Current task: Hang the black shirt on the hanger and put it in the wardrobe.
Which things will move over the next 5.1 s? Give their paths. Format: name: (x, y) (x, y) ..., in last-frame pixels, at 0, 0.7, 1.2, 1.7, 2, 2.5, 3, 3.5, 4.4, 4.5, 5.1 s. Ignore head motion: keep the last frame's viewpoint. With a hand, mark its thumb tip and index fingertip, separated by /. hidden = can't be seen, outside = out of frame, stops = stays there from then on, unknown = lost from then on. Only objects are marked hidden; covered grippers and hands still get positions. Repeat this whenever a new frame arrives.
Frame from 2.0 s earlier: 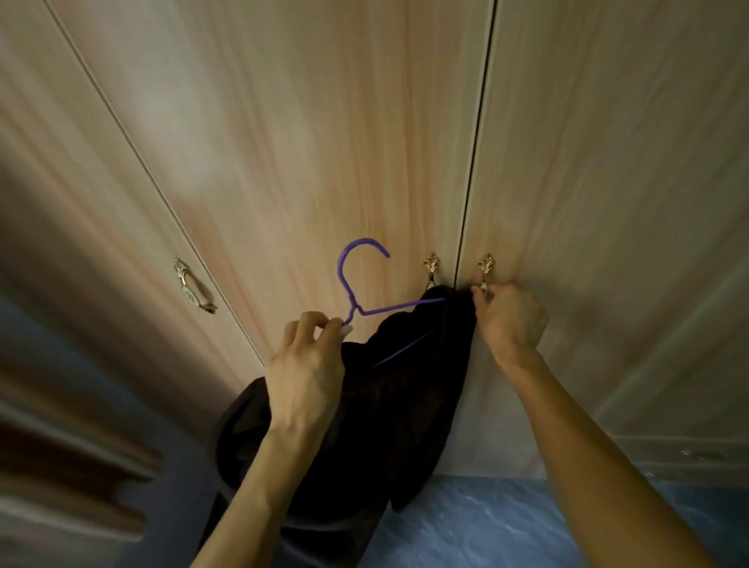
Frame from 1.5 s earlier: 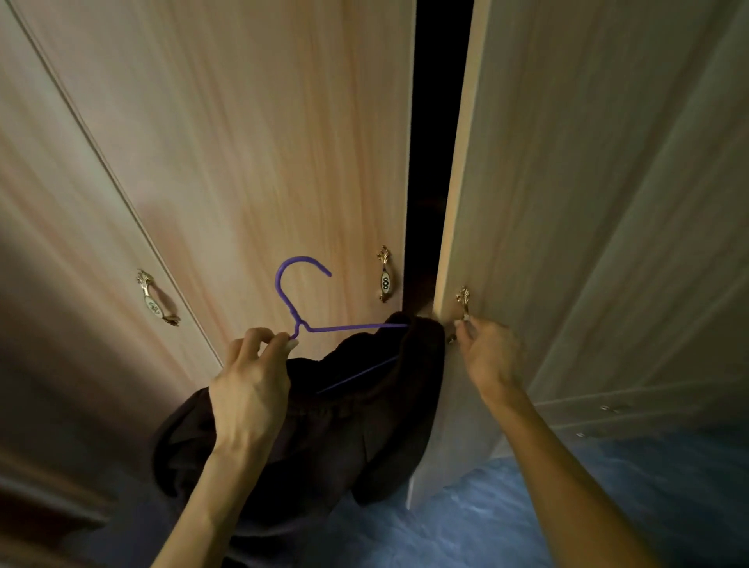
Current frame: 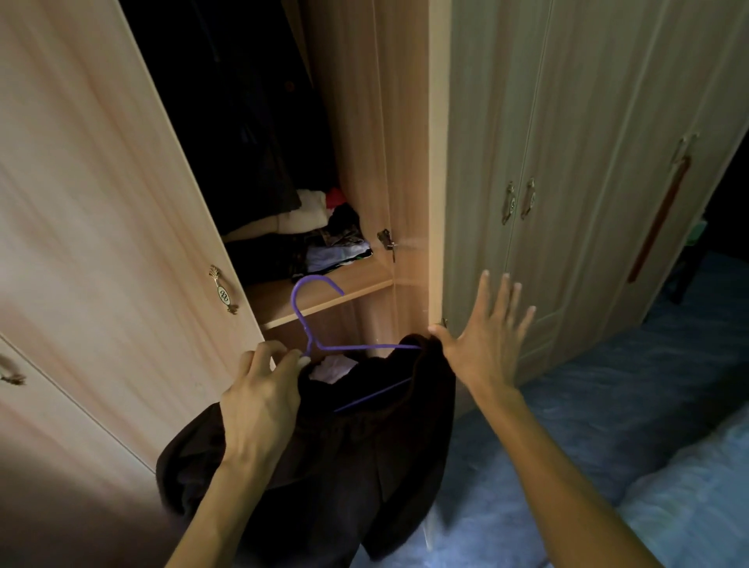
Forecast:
purple hanger: (314, 344) (323, 308) (302, 295) (292, 267) (289, 259) (291, 245) (286, 244) (280, 252) (152, 386) (132, 394) outside
black shirt: (328, 468) (338, 452) (327, 422) (287, 385) (279, 361) (302, 318) (311, 309) (311, 328) outside outside outside
wooden wardrobe door: (419, 199) (474, 172) stops
wooden wardrobe door: (105, 246) (105, 246) (105, 246) (105, 246) (105, 246) (105, 246) (21, 164) (0, 165) outside outside outside
left hand: (294, 362)/(293, 363) (309, 328)/(304, 329) (289, 319)/(286, 314) (236, 264)/(240, 259) (245, 246)/(243, 237) (270, 218)/(258, 218) (266, 234)/(247, 214) (264, 252)/(235, 258) (71, 418)/(31, 442) (9, 443)/outside outside
right hand: (430, 323)/(491, 271) (365, 312)/(372, 282) (313, 299)/(314, 297) (308, 276)/(303, 273) (300, 260)/(302, 262) (305, 246)/(303, 249) (301, 246)/(300, 247) (297, 250)/(295, 255) (174, 389)/(174, 385) (151, 395)/(153, 393) outside

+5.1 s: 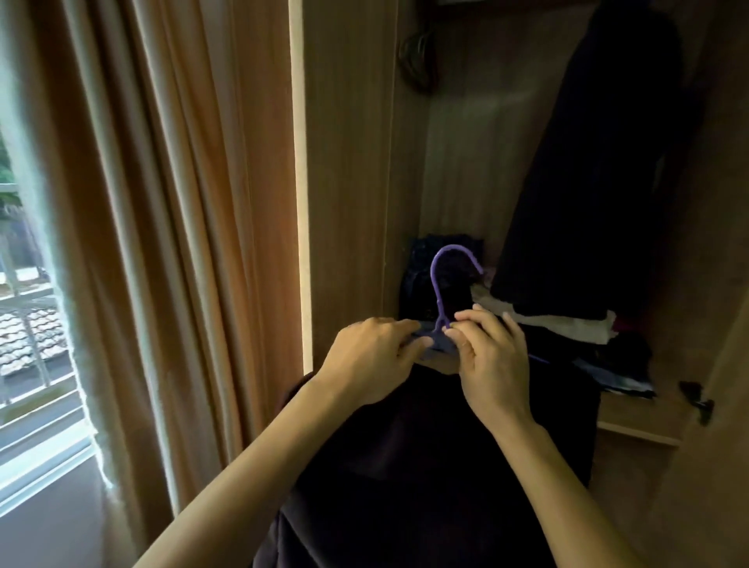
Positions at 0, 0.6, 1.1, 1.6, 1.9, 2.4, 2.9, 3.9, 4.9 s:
purple hanger: (442, 323) (480, 212) (515, 151) (501, 102) (472, 75) (468, 50) (476, 31) (488, 34) (477, 59)
black shirt: (421, 474) (456, 351) (484, 274) (465, 211) (438, 175) (437, 136) (451, 117) (465, 107) (452, 151)
left hand: (430, 334)/(424, 331) (442, 233)/(439, 240) (460, 172)/(455, 178) (457, 117)/(449, 116) (440, 81)/(438, 76) (445, 41)/(447, 42) (455, 23)/(456, 23) (472, 32)/(469, 37) (460, 168)/(460, 158)
right hand: (461, 330)/(449, 330) (478, 226)/(471, 226) (512, 168)/(498, 173) (495, 125)/(481, 126) (472, 105)/(461, 107) (464, 70)/(455, 74) (477, 55)/(470, 56) (493, 38)/(488, 39) (475, 160)/(471, 152)

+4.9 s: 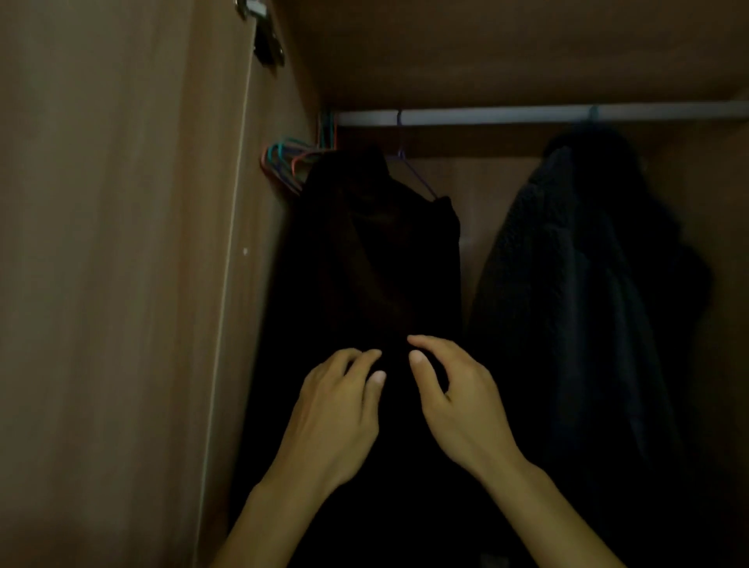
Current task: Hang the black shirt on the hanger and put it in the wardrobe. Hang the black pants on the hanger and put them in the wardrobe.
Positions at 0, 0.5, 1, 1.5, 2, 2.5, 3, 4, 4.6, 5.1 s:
left hand: (380, 370)/(381, 342) outside unknown
right hand: (414, 353)/(403, 333) outside unknown

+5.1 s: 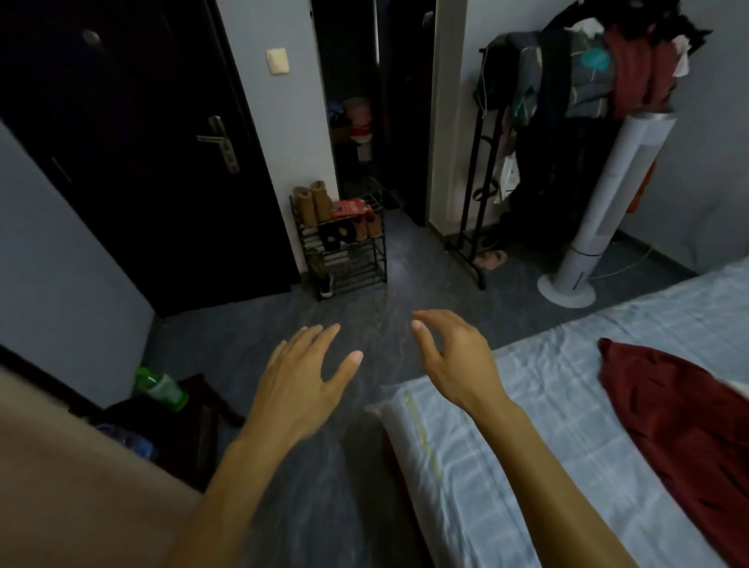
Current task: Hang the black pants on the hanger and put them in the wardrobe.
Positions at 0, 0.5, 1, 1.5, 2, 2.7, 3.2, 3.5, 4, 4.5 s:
left hand: (356, 353)/(335, 318) (283, 228)/(287, 228) (328, 179)/(339, 182) (414, 143)/(420, 152) (497, 145)/(510, 150) (607, 144)/(622, 159) (701, 168)/(718, 175) outside outside outside
right hand: (416, 324)/(413, 316) (318, 229)/(328, 227) (348, 186)/(360, 190) (431, 152)/(438, 158) (511, 147)/(522, 156) (621, 154)/(626, 167) (719, 167)/(721, 177) outside outside outside

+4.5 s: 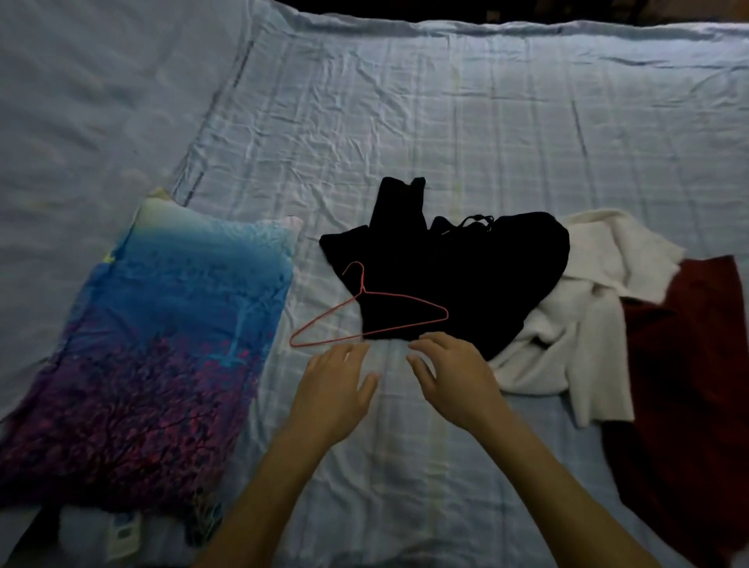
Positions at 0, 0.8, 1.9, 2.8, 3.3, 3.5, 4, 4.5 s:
red hanger: (366, 309) (366, 309) (440, 267) (514, 300) (519, 304) (526, 305) (550, 314) (494, 315)
black pants: (451, 275) (451, 275) (451, 275) (459, 283) (449, 285) (449, 284) (431, 275) (412, 307)
left hand: (379, 367)/(367, 336) (360, 332)/(344, 288) (407, 314)/(397, 255) (478, 236)/(471, 224) (460, 239)/(459, 242) (451, 243)/(453, 231) (418, 307)/(426, 287) (416, 358)/(409, 339)
right hand: (411, 355)/(413, 348) (359, 307)/(360, 304) (433, 262)/(430, 261) (512, 295)/(509, 298) (521, 296)/(518, 301) (530, 297)/(525, 301) (556, 296)/(552, 299) (503, 304)/(497, 306)

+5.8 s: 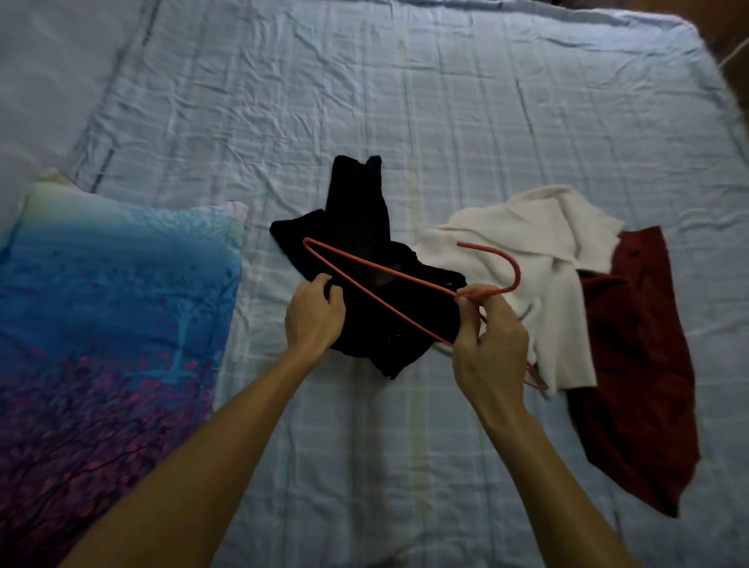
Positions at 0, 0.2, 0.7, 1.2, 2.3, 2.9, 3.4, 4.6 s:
red hanger: (451, 307) (482, 314) (537, 351) (583, 349) (465, 356) outside (422, 502) (394, 378)
black pants: (369, 287) (357, 290) (367, 333) (424, 402) (396, 465) (333, 525) (336, 508) (403, 504)
left hand: (332, 284)/(329, 275) (312, 259)/(310, 248) (314, 238)/(315, 239) (397, 248)/(377, 259) (331, 381)/(317, 324) outside outside/(199, 497) (281, 433)/(285, 398)
right hand: (464, 299)/(457, 295) (499, 303)/(492, 299) (553, 331)/(540, 330) (601, 303)/(578, 311) (455, 395)/(437, 360) (369, 384)/(375, 358) (432, 369)/(431, 379) (619, 352)/(625, 373)

